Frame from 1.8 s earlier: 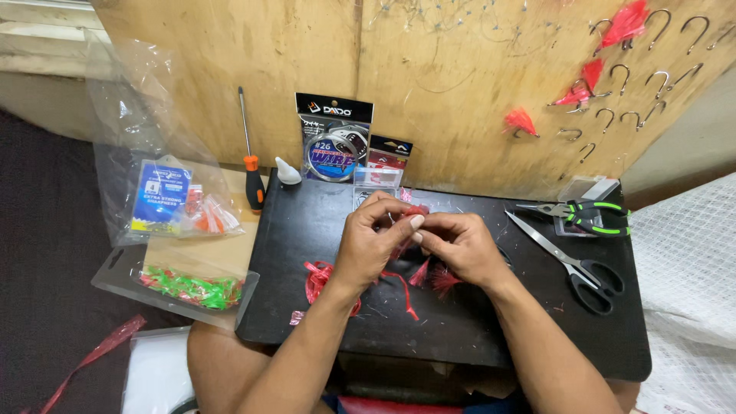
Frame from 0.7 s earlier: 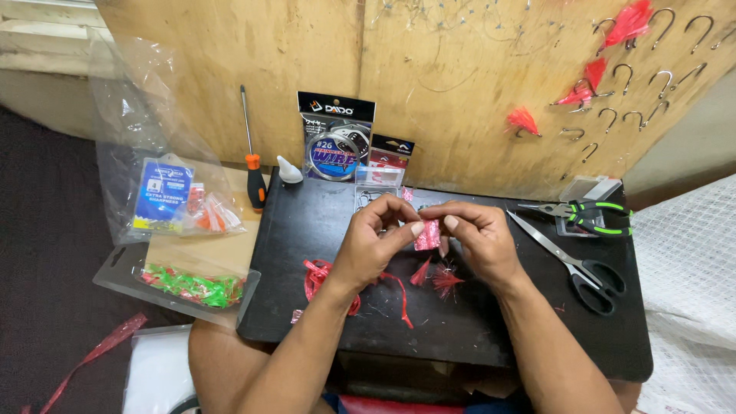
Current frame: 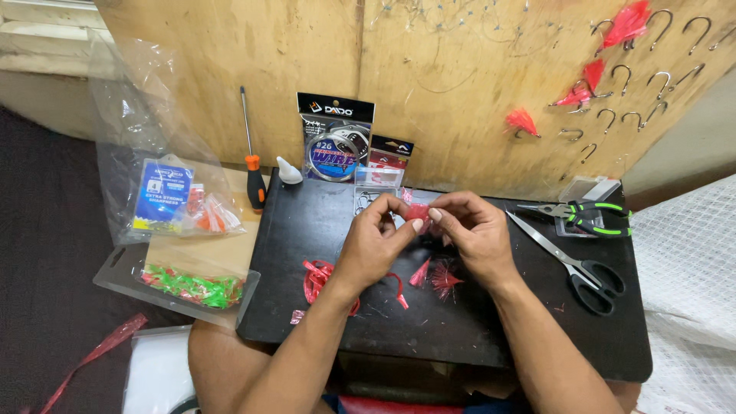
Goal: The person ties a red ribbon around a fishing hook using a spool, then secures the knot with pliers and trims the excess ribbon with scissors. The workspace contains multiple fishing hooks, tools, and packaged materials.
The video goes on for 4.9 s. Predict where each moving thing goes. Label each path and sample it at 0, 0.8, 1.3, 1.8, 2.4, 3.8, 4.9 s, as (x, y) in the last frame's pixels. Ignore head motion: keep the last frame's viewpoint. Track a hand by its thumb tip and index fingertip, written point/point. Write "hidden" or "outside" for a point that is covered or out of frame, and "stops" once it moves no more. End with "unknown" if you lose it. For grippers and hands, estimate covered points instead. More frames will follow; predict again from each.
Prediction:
left hand: (415, 228)/(407, 218) (416, 219)/(413, 212) (422, 227)/(418, 222) (419, 224)/(417, 217) (411, 219)/(417, 210) (415, 220)/(420, 211) (403, 215)/(407, 207)

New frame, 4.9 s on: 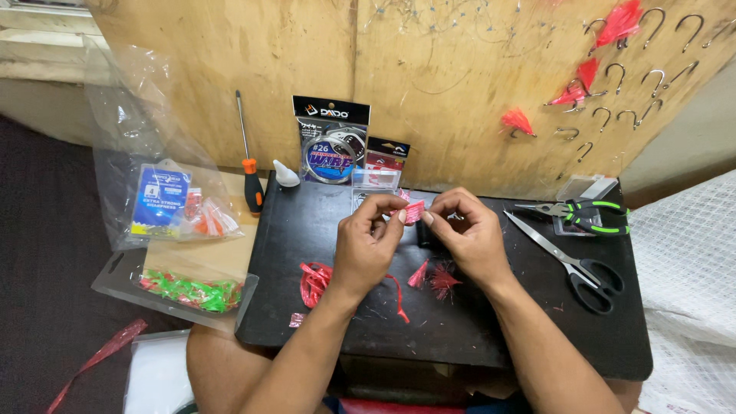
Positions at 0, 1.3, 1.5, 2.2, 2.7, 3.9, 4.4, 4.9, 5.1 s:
short red ribbon piece: (414, 213) (420, 216) (416, 217) (412, 223) (415, 229) (411, 221) stops
left hand: (399, 217)/(404, 208) (410, 224)/(410, 216) (413, 225)/(412, 211) (412, 225)/(414, 212) (408, 222)/(413, 213) (406, 227)/(411, 207) (412, 220)/(415, 215) (409, 216)/(412, 224) (409, 212)/(410, 229)
right hand: (424, 213)/(430, 214) (427, 216)/(422, 235) (423, 217)/(421, 234) (425, 220)/(424, 213) stops

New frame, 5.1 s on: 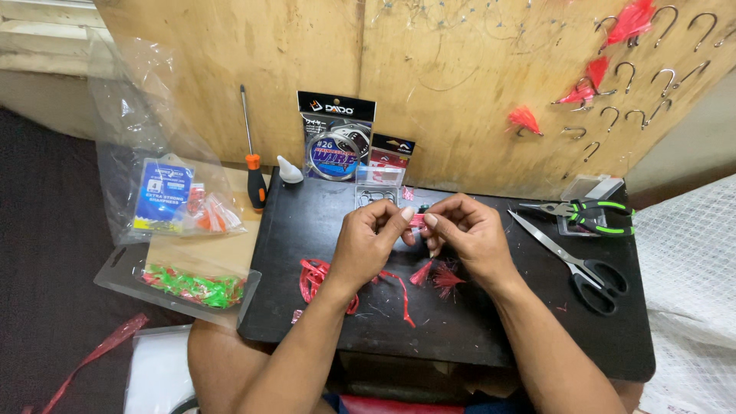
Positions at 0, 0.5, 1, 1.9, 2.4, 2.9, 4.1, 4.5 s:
left hand: (414, 210)/(415, 228) (427, 241)/(417, 225) (416, 228)/(421, 227) (411, 227)/(414, 217) (416, 223)/(421, 214) (409, 223)/(418, 212) (417, 232)/(417, 213) (410, 224)/(422, 214)

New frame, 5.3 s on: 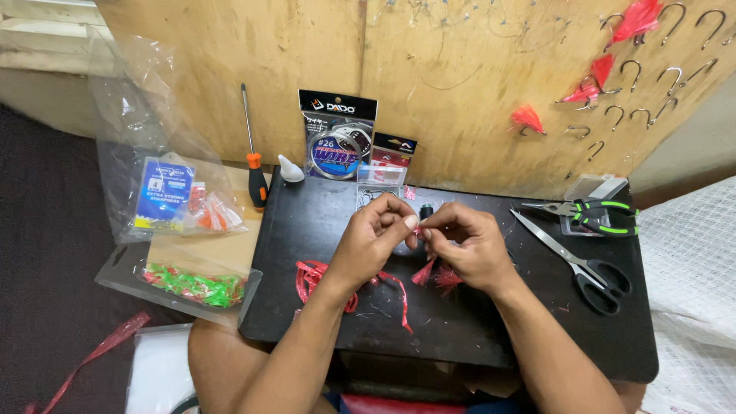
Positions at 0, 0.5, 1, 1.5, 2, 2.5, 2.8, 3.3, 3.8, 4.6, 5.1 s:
short red ribbon piece: (417, 230) (417, 229) (408, 227) (422, 222) (413, 221) (417, 217) stops
right hand: (423, 230)/(423, 228) (422, 233)/(422, 228) (427, 227)/(426, 221) (431, 222)/(428, 221) (429, 222)/(429, 220) (431, 218)/(432, 218) (436, 214)/(438, 216) (437, 213)/(439, 214) (428, 224)/(426, 198) (437, 220)/(439, 216) (433, 213)/(429, 206)

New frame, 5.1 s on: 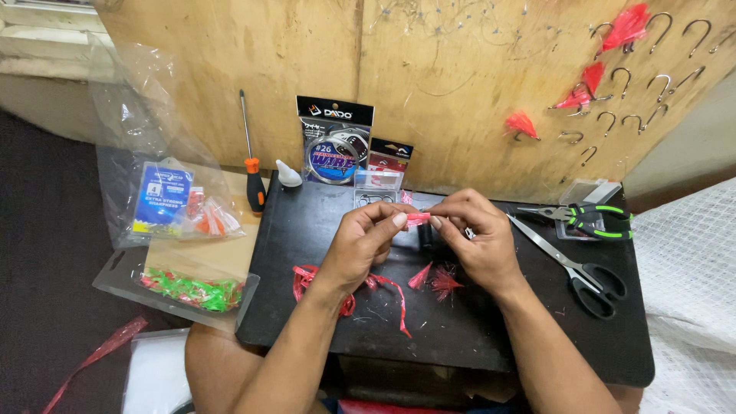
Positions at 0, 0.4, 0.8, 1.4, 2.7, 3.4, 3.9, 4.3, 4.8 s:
left hand: (403, 217)/(406, 225) (407, 224)/(408, 229) (412, 220)/(410, 223) (412, 226)/(407, 204) (419, 235)/(418, 216) (418, 234)/(417, 225) (417, 231)/(419, 225) (417, 231)/(419, 224) (414, 233)/(413, 229)
right hand: (431, 217)/(427, 211) (430, 226)/(423, 214) (426, 227)/(417, 215) (428, 225)/(419, 220) (433, 225)/(431, 220) (427, 229)/(424, 223) (427, 225)/(424, 226) (424, 226)/(423, 228) (431, 221)/(427, 220)

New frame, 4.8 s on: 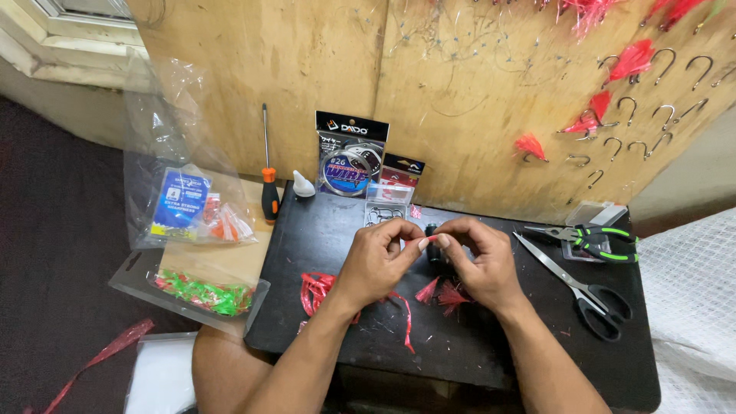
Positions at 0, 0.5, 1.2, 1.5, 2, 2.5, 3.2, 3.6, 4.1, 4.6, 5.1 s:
short red ribbon piece: (431, 239) (433, 241) (423, 249) (398, 257) (399, 257) (401, 257) (431, 229) (429, 219) (414, 240) stops
metal fishing hook: hidden hidden (378, 217) hidden hidden hidden (413, 236) (420, 236) (423, 245) stops
left hand: (422, 245)/(421, 242) (421, 248)/(420, 246) (382, 232)/(383, 198) (394, 241)/(381, 197) (397, 237)/(373, 200) (402, 239)/(378, 203) (401, 232)/(411, 228) (414, 237)/(419, 222) (417, 251)/(425, 221) (417, 242)/(422, 233) (420, 245)/(424, 235)
right hand: (439, 235)/(435, 233) (439, 237)/(439, 241) (437, 242)/(434, 246) (411, 255)/(408, 255) (408, 255)/(405, 251) (407, 255)/(408, 254) (442, 233)/(442, 234) (444, 225)/(443, 225) (432, 240)/(430, 241) stops

